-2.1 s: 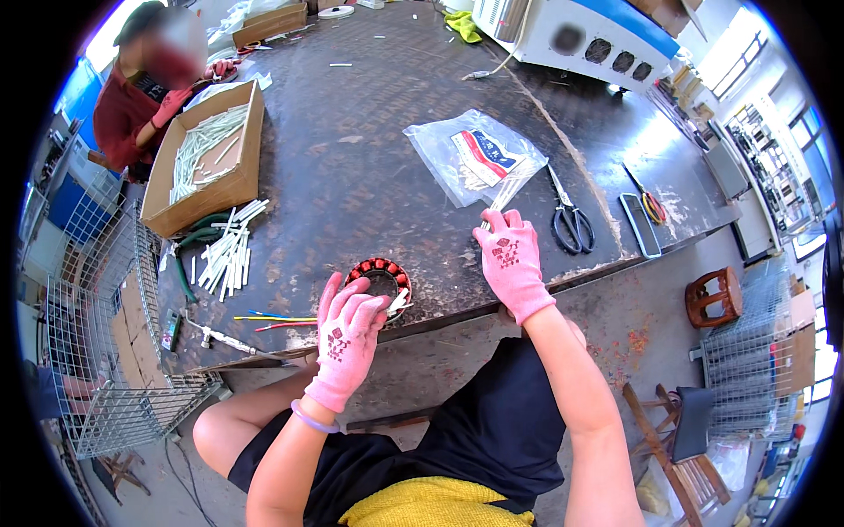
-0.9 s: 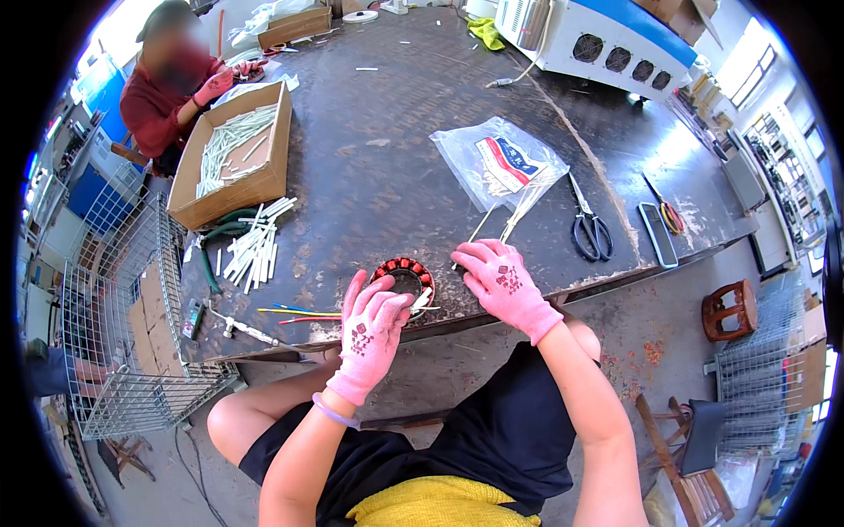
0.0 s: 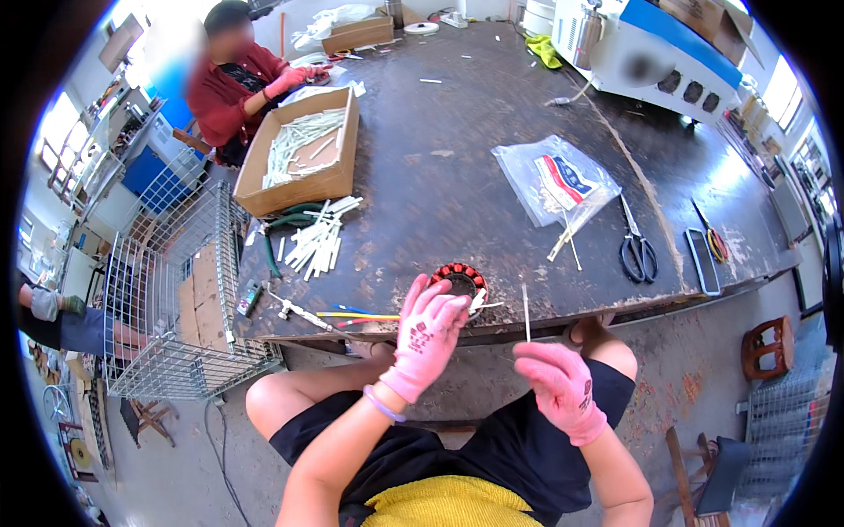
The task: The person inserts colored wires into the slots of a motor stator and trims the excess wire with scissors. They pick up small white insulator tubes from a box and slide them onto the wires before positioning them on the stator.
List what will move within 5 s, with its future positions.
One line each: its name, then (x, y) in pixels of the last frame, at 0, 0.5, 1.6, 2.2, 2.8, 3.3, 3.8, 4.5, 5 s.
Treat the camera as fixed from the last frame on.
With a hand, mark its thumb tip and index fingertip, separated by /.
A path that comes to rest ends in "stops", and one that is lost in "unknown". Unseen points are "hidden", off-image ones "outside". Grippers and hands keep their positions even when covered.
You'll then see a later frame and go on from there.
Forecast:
white cable tie: (526, 316) (470, 360) (460, 307) (466, 322) (465, 319) (486, 292) (472, 326) (446, 261) (458, 331)
left hand: (460, 315)/(467, 299) (455, 318)/(460, 307) (457, 318)/(453, 298) (450, 324)/(466, 307) (455, 324)/(467, 309) (461, 315)/(466, 305) (460, 312)/(467, 297) (451, 322)/(456, 311) (462, 335)/(465, 305)
right hand: (522, 381)/(520, 365) (472, 429)/(467, 414) (474, 358)/(466, 346) (468, 333)/(458, 338) (466, 324)/(459, 338) (470, 325)/(473, 309) (478, 329)/(473, 311) (456, 284)/(453, 280) (576, 288)/(582, 267)

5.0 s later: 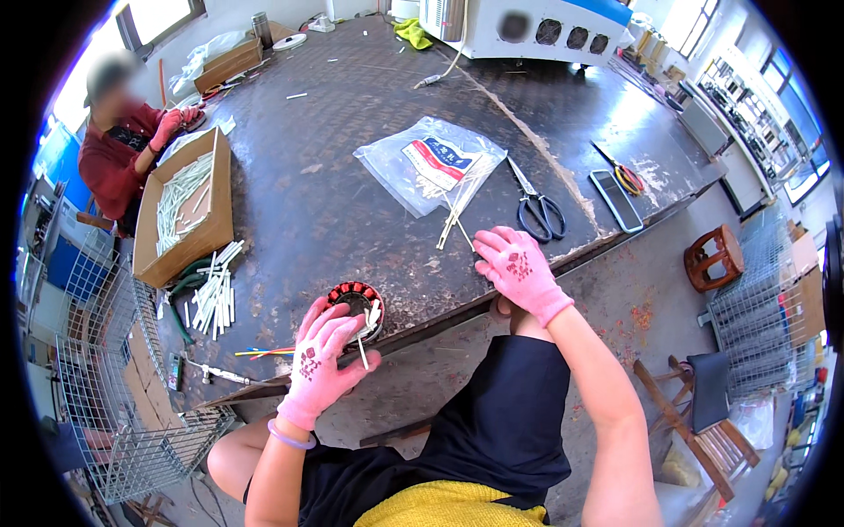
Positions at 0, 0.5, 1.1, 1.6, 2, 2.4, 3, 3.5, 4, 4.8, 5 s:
white cable tie: (363, 349) (347, 346) (338, 361) (340, 363) (339, 365) (339, 366) (340, 359) (341, 363) (343, 373) stops
white cable tie: (463, 231) (455, 247) (451, 301) (391, 348) (389, 346) (387, 345) (355, 318) (372, 322) stops
right hand: (478, 267)/(479, 244) (461, 307)/(457, 252) (462, 335)/(460, 323) (421, 389)/(421, 377) (417, 390)/(419, 375) (412, 379)/(413, 368) (382, 340)/(369, 335) (382, 330)/(376, 337) (379, 331)/(377, 345) stops

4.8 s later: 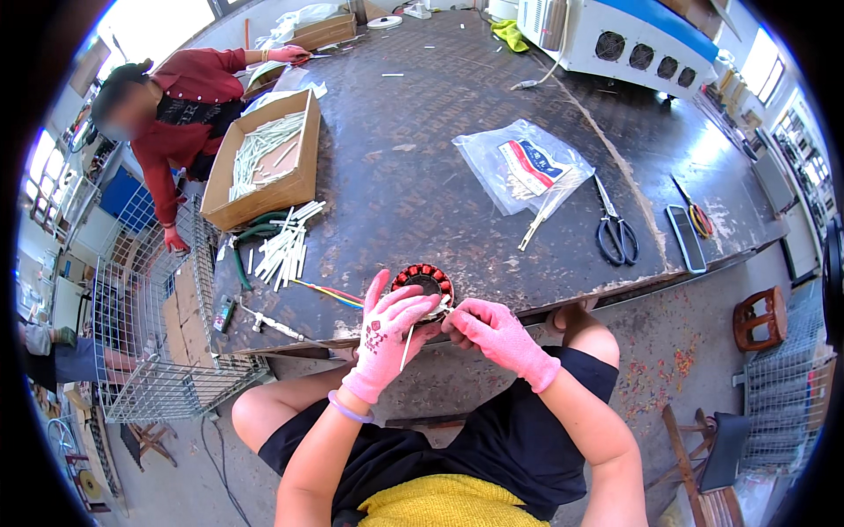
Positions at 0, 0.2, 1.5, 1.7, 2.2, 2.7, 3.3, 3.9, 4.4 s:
motor stator with red coils and colored leads: (422, 294) (423, 294) (422, 294) (425, 295) (429, 292) (431, 289) (415, 280) (408, 278) (408, 278)
white cable tie: (406, 348) (409, 347) (412, 339) (414, 339) (431, 356) (431, 355) (374, 302) (341, 271) (341, 271)
white cable tie: (444, 308) (445, 308) (422, 280) (458, 301) (453, 301) (460, 271) (405, 300) (361, 280) (361, 280)
black-handled scissors: (612, 224) (612, 224) (612, 224) (612, 224) (612, 224) (612, 224) (626, 266) (452, 362) (440, 353)
left hand: (434, 330)/(439, 300) (434, 330)/(438, 300) (443, 305)/(440, 300) (449, 313)/(440, 293) (443, 324)/(440, 300) (444, 322)/(442, 295) (388, 314)/(411, 292) (391, 303)/(390, 292) (363, 310)/(377, 314)
right hand: (453, 315)/(443, 328) (453, 316)/(443, 328) (457, 278)/(452, 278) (464, 298)/(450, 286) (449, 298)/(447, 297) (572, 218)/(588, 205) (597, 289)/(591, 268) (467, 368)/(446, 397) (445, 357)/(434, 388)

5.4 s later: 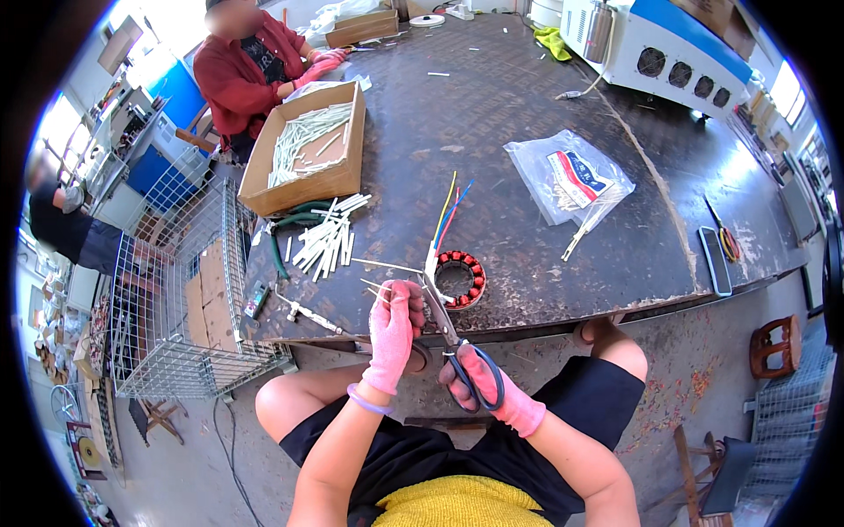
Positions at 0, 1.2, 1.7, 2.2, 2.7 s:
motor stator with red coils and colored leads: (456, 279) (456, 279) (456, 279) (457, 283) (315, 313)
black-handled scissors: (455, 345) (430, 336) (661, 250) (615, 261) (615, 261)
bunch of white cable tie offcuts: (380, 294) (371, 270) (247, 276) hidden hidden
left hand: (398, 282)/(414, 291) (394, 261)/(412, 272) (264, 273)/(281, 285) (267, 227)/(226, 217) (347, 342)/(365, 320)
right hand: (461, 345)/(446, 378) (441, 331)/(422, 365) (662, 261)/(675, 259) (478, 280)/(504, 253) (373, 290)/(377, 269)

